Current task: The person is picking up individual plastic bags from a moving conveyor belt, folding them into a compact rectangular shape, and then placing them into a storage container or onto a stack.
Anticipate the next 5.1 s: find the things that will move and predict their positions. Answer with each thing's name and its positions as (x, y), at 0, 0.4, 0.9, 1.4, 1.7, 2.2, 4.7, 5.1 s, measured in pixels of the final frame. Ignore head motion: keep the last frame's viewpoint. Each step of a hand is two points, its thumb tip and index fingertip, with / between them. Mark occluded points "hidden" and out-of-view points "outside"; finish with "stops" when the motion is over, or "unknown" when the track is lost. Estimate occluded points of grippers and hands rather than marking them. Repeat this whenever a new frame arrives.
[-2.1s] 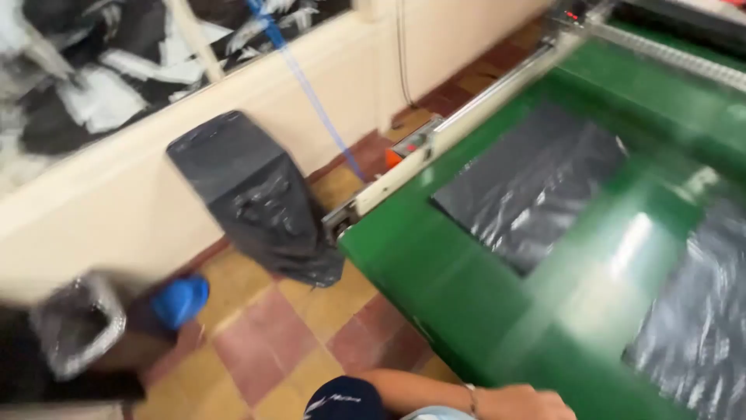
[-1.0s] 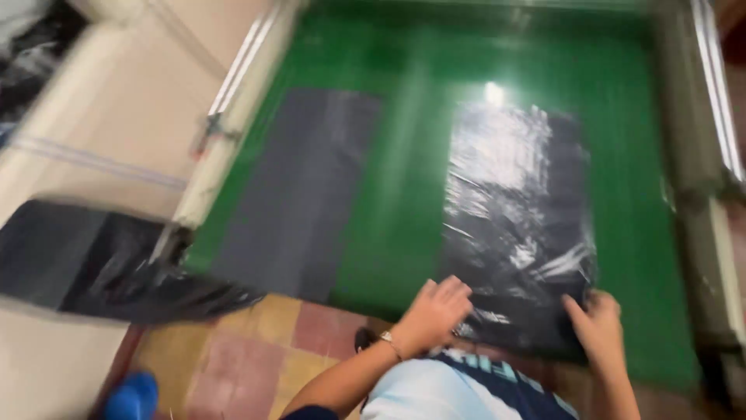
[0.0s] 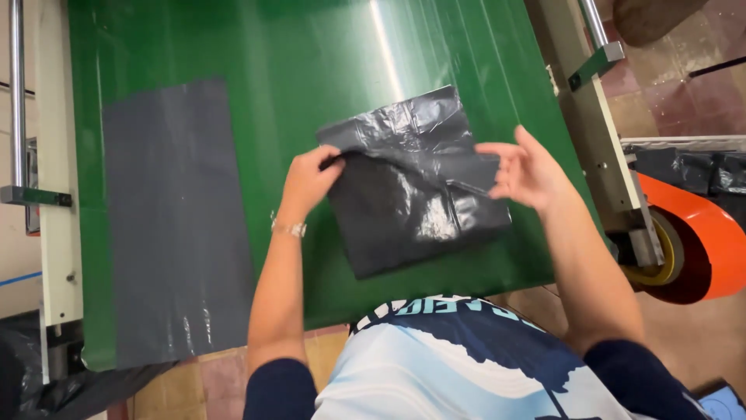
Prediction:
black plastic bag: (414, 187) (414, 174) (412, 179) (414, 201) (418, 203) (417, 212) (454, 223) (454, 223)
black plastic bag: (177, 224) (177, 224) (177, 224) (177, 224) (177, 224) (177, 224) (186, 233) (200, 220)
left hand: (342, 167)/(344, 160) (343, 138)/(340, 132) (358, 166)/(382, 165) (326, 200)/(347, 193) (397, 211)/(382, 183) (382, 261)/(373, 246) (291, 352)/(260, 317) (174, 369)/(154, 339)
right hand: (524, 132)/(483, 152) (457, 112)/(459, 81) (437, 116)/(439, 103) (490, 207)/(485, 202) (431, 208)/(429, 186) (433, 216)/(434, 184) (561, 334)/(588, 314) (269, 357)/(225, 331)

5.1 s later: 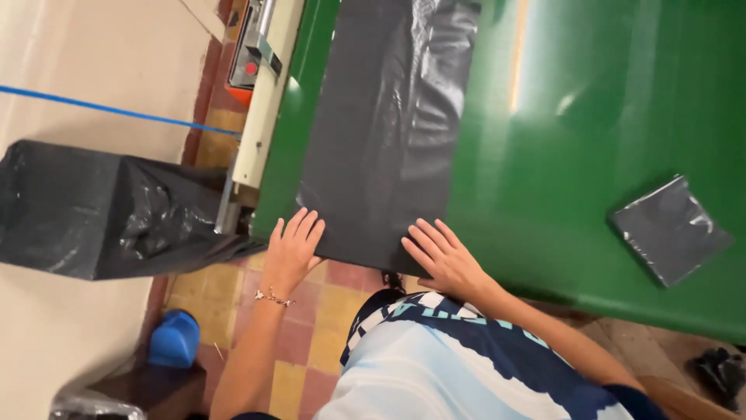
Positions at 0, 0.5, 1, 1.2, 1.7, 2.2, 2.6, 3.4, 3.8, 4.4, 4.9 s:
black plastic bag: (387, 128) (394, 89) (407, 86) (403, 83) (385, 90) (390, 94) (384, 99) (417, 141) (416, 140) (650, 218) (691, 229)
left hand: (320, 257)/(323, 222) (331, 73)/(327, 65) (358, 6)/outside (379, 24)/(368, 2) (315, 27)/(351, 45) (383, 86)/(378, 55) (348, 124)/(340, 88) (384, 124)/(376, 134) (399, 124)/(385, 116) (615, 197)/(597, 186) (672, 204)/(646, 195)
right hand: (422, 283)/(406, 241) (458, 119)/(466, 119) (464, 26)/(479, 8) (456, 32)/(474, 15) (441, 76)/(439, 73) (386, 96)/(398, 66) (419, 102)/(447, 61) (425, 156)/(419, 158) (424, 150)/(421, 152) (656, 239)/(713, 230) (693, 247)/(745, 241)

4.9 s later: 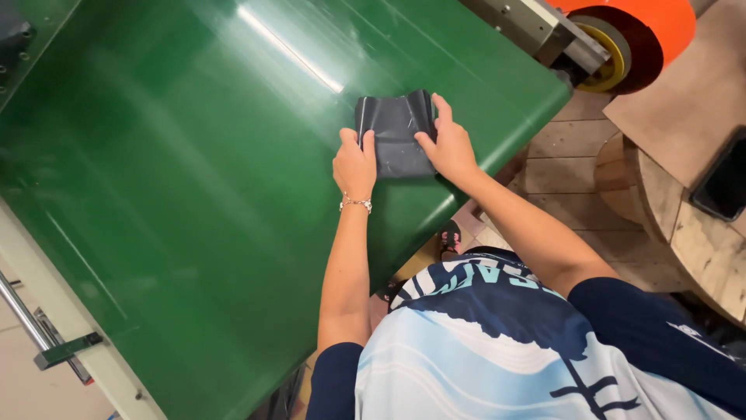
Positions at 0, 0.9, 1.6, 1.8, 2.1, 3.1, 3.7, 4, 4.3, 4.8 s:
black plastic bag: (396, 135) (399, 130) (429, 297) (480, 286) (673, 267) outside stops
left hand: (372, 132)/(358, 141) (374, 128)/(360, 122) (429, 285)/(434, 271) (446, 291)/(451, 265) (467, 307)/(472, 298) (509, 349)/(503, 342) (349, 389)/(347, 383) (326, 378)/(328, 375) (341, 340)/(338, 336) (376, 298)/(368, 288)
right hand: (417, 137)/(434, 99) (375, 169)/(377, 132) (447, 288)/(439, 270) (517, 291)/(514, 285) (707, 290)/(714, 280) (639, 250)/(658, 236) (347, 310)/(348, 311) (347, 271)/(347, 269) (394, 216)/(393, 203) (434, 161)/(441, 139)

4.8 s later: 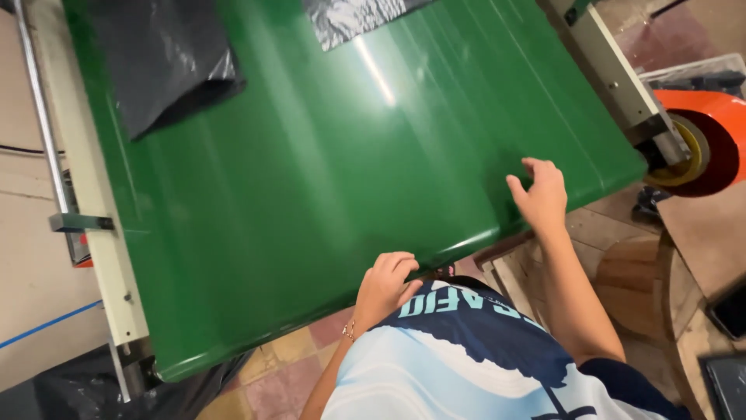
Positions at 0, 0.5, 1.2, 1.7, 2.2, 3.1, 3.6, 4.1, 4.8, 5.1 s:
black plastic bag: (361, 14) (409, 84) (425, 98) (432, 115) (426, 113) (416, 124) (430, 131) (430, 131) (449, 133) (458, 138)
left hand: (420, 281)/(415, 268) (447, 265)/(437, 228) (450, 226)/(443, 214) (394, 195)/(394, 193) (352, 73)/(352, 71) (324, 116)/(360, 115) (415, 136)/(396, 107) (399, 184)/(391, 174) (431, 186)/(422, 190) (429, 126)/(429, 146)
right hand: (510, 180)/(524, 164) (496, 141)/(533, 126) (532, 137)/(544, 121) (558, 126)/(532, 147) (466, 32)/(469, 39) (481, 107)/(479, 101) (428, 131)/(423, 110) (429, 162)/(425, 122) (422, 199)/(416, 187) (475, 168)/(469, 167)

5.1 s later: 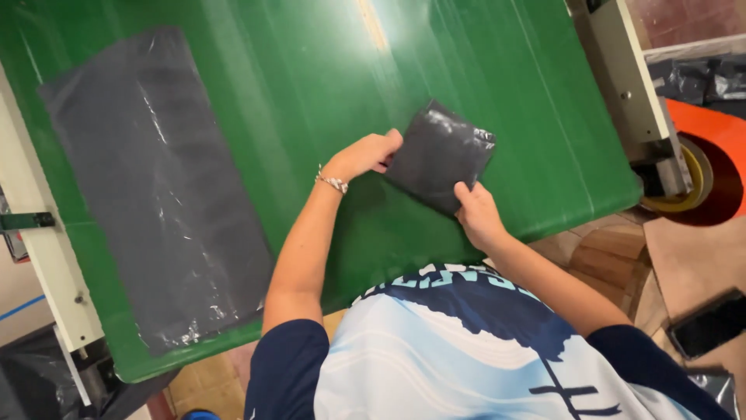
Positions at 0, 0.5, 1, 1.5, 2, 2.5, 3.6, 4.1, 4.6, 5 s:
black plastic bag: (157, 190) (157, 190) (181, 228) (177, 221) (175, 225) (168, 220) (223, 192) (218, 187) (216, 214) (222, 223)
left hand: (408, 145)/(406, 163) (344, 218)/(320, 203) (277, 319)/(240, 287) (233, 302)/(230, 295) (235, 306)/(229, 295) (195, 322)/(178, 307) (104, 186)/(100, 181) (150, 211)/(144, 199) (97, 224)/(168, 201) (126, 254)/(126, 246)
right hand: (457, 186)/(450, 182) (467, 197)/(470, 190) (265, 278)/(252, 254) (279, 273)/(256, 246) (278, 275)/(260, 243) (208, 285)/(207, 288) (240, 153)/(243, 143) (226, 137)/(219, 95) (209, 180)/(187, 176) (268, 239)/(260, 235)

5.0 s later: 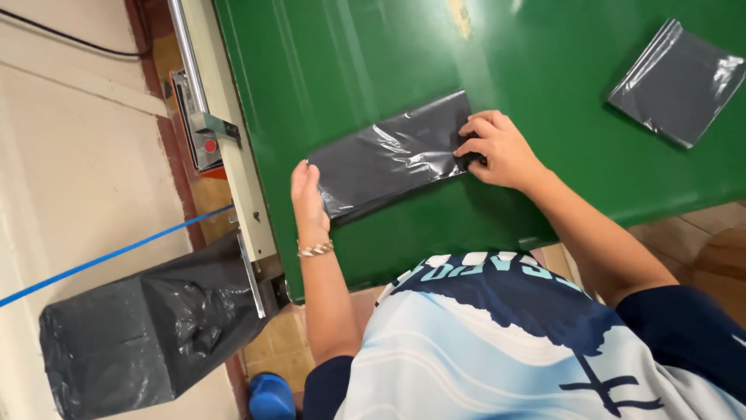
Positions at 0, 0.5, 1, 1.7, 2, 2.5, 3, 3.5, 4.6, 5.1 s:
black plastic bag: (390, 155) (393, 167) (425, 181) (437, 159) (560, 145) (691, 79) (688, 93) outside outside outside
left hand: (314, 169)/(310, 163) (389, 211)/(361, 170) (411, 222)/(399, 222) (410, 146)/(401, 142) (539, 132)/(527, 121) (655, 59)/(635, 60) (671, 70)/(658, 53) outside outside outside
right hand: (467, 163)/(463, 156) (424, 155)/(426, 110) (416, 235)/(403, 223) (451, 175)/(446, 174) (557, 164)/(583, 140) (719, 97)/outside (703, 110)/outside outside outside outside

